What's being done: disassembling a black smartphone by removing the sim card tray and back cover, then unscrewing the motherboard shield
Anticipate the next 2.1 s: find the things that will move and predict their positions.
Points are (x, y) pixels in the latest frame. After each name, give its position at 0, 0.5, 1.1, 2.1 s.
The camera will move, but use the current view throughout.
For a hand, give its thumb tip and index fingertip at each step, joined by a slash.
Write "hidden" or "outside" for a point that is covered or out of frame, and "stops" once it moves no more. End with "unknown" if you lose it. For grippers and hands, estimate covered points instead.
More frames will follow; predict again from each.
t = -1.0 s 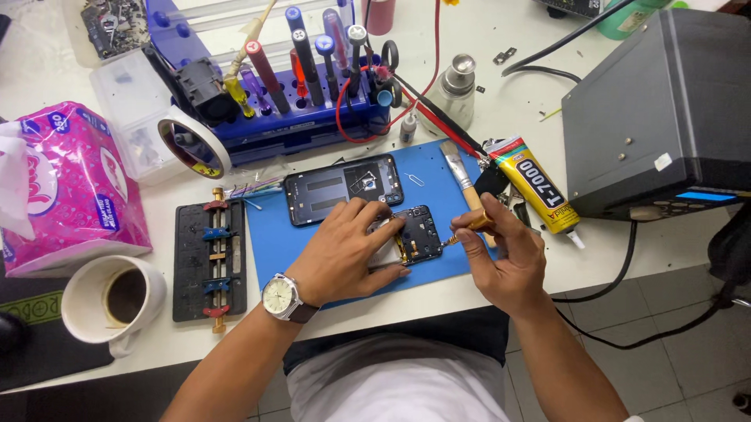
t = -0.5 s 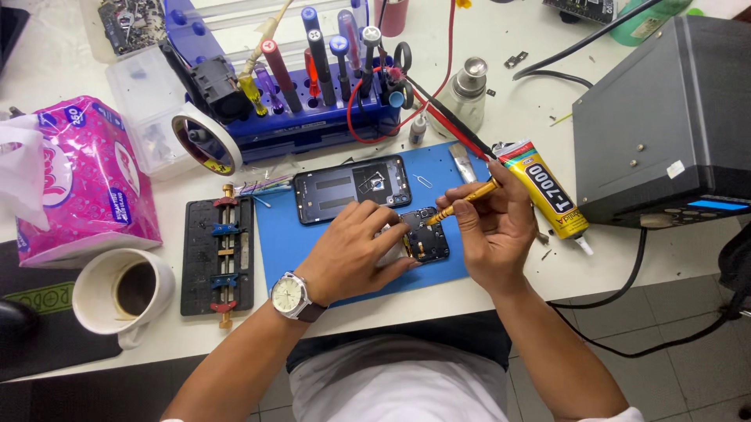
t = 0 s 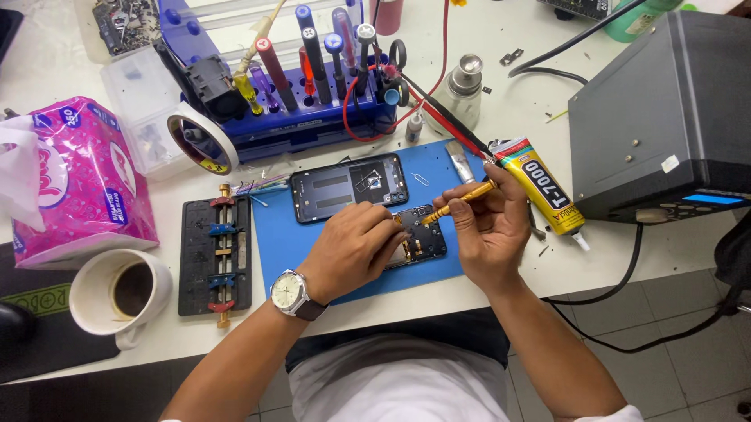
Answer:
yellow precision screwdriver: (458, 203) (471, 220) (465, 226) (444, 245)
left hand: (402, 235)/(399, 234) (413, 258)/(405, 229) (405, 257)/(404, 230) (403, 257)/(402, 231)
right hand: (458, 203)/(487, 166) (463, 221)/(486, 191) (456, 230)/(467, 206) (443, 250)/(437, 225)

